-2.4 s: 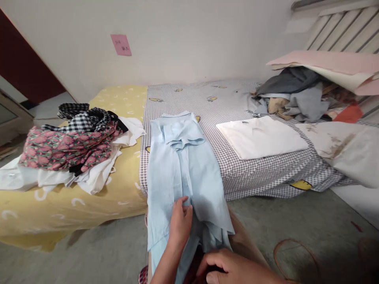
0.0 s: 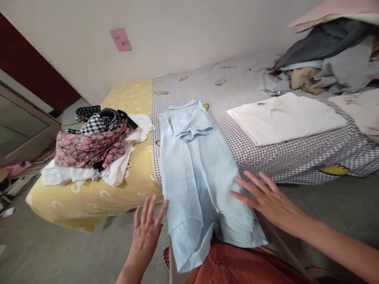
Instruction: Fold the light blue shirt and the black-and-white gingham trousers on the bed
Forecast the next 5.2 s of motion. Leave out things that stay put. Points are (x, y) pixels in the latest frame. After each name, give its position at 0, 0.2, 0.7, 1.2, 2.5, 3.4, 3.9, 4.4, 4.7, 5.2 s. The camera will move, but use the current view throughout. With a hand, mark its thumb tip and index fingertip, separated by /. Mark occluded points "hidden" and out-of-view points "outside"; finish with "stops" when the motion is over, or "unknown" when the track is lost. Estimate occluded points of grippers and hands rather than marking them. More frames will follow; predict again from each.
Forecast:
light blue shirt: (198, 175) (198, 175) (196, 164) (193, 147) (190, 148) (191, 147) (190, 145) (190, 145) (193, 147) (191, 144)
left hand: (158, 218)/(167, 203) (176, 225)/(189, 218) (173, 181)/(177, 180) (168, 151)/(166, 152) (152, 149)/(159, 144) (175, 146)/(171, 141) stops
right hand: (261, 194)/(232, 193) (242, 205)/(226, 213) (226, 169)/(222, 172) (214, 142)/(213, 140) (189, 148)/(184, 146) (190, 144)/(190, 147) (195, 140)/(198, 141) (199, 135)/(198, 136) (227, 143)/(227, 144) (218, 156)/(225, 159)

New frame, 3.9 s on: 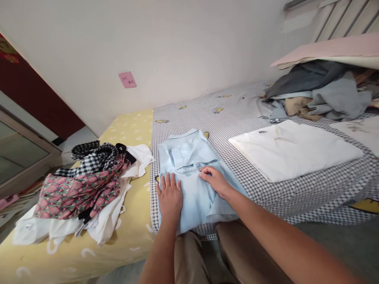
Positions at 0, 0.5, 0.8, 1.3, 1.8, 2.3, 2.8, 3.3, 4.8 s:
left hand: (178, 182)/(172, 175) (177, 183)/(173, 174) (177, 183)/(172, 175) (176, 184)/(172, 175) (176, 184)/(172, 175) (176, 184)/(173, 175) (175, 180)/(177, 169) (195, 183)/(194, 172) (192, 182)/(192, 172)
right hand: (200, 175)/(203, 177) (204, 172)/(202, 172) (237, 185)/(237, 184) (228, 198)/(237, 201) (210, 184)/(204, 182) (198, 186)/(192, 178) (197, 181)/(191, 176) (200, 181)/(192, 176) (217, 161)/(217, 153)

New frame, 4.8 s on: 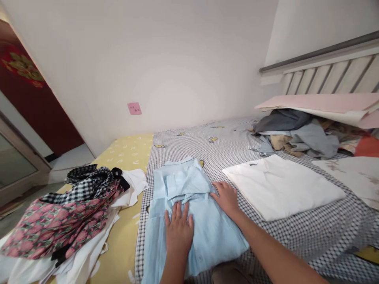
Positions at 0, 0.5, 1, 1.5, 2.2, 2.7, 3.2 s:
right hand: (213, 192)/(213, 184) (203, 205)/(196, 196) (202, 206)/(196, 197) (203, 205)/(197, 196) (202, 204)/(198, 195) (203, 205)/(199, 196) (206, 199)/(200, 189)

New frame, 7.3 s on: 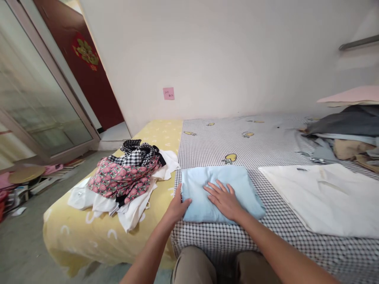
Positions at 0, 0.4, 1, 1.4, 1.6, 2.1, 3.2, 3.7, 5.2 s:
light blue shirt: (218, 193) (219, 193) (210, 193) (212, 192) (212, 191) (213, 192) (219, 193) stops
left hand: (190, 198)/(180, 184) (204, 183)/(206, 172) (209, 191)/(207, 180) (210, 191)/(207, 181) (211, 190)/(207, 181) (210, 191)/(207, 181) (211, 193)/(210, 183) (211, 194)/(210, 183) (190, 193)/(186, 184)
right hand: (208, 195)/(204, 188) (208, 195)/(202, 188) (216, 193)/(210, 181) (267, 215)/(259, 204) (276, 216)/(272, 206) (262, 204)/(259, 215) (226, 186)/(225, 178) (226, 186)/(226, 179) (239, 195)/(235, 186)

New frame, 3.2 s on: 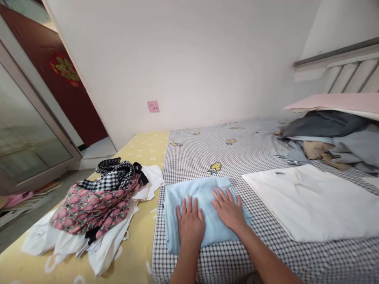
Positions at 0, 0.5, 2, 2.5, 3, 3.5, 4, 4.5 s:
left hand: (198, 210)/(196, 199) (198, 212)/(196, 199) (176, 214)/(173, 202) (177, 214)/(173, 203) (177, 214)/(173, 203) (178, 214)/(173, 203) (176, 213)/(174, 203) (156, 225)/(161, 216)
right hand: (213, 201)/(212, 192) (213, 201)/(213, 192) (226, 209)/(223, 199) (228, 209)/(224, 199) (229, 209)/(224, 199) (229, 209)/(225, 199) (230, 208)/(226, 198) (211, 242)/(194, 221)

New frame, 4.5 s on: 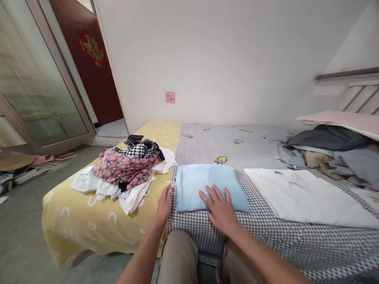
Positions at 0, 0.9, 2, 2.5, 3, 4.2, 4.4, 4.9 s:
light blue shirt: (210, 188) hidden (214, 192) (209, 193) (213, 193) (215, 194) (213, 193) (211, 193)
left hand: (169, 189)/(173, 185) (183, 202)/(183, 198) (190, 196)/(182, 193) (184, 201)/(177, 198) (177, 194)/(174, 188) (198, 182)/(194, 187) (194, 186)/(192, 188) (187, 185)/(189, 190)

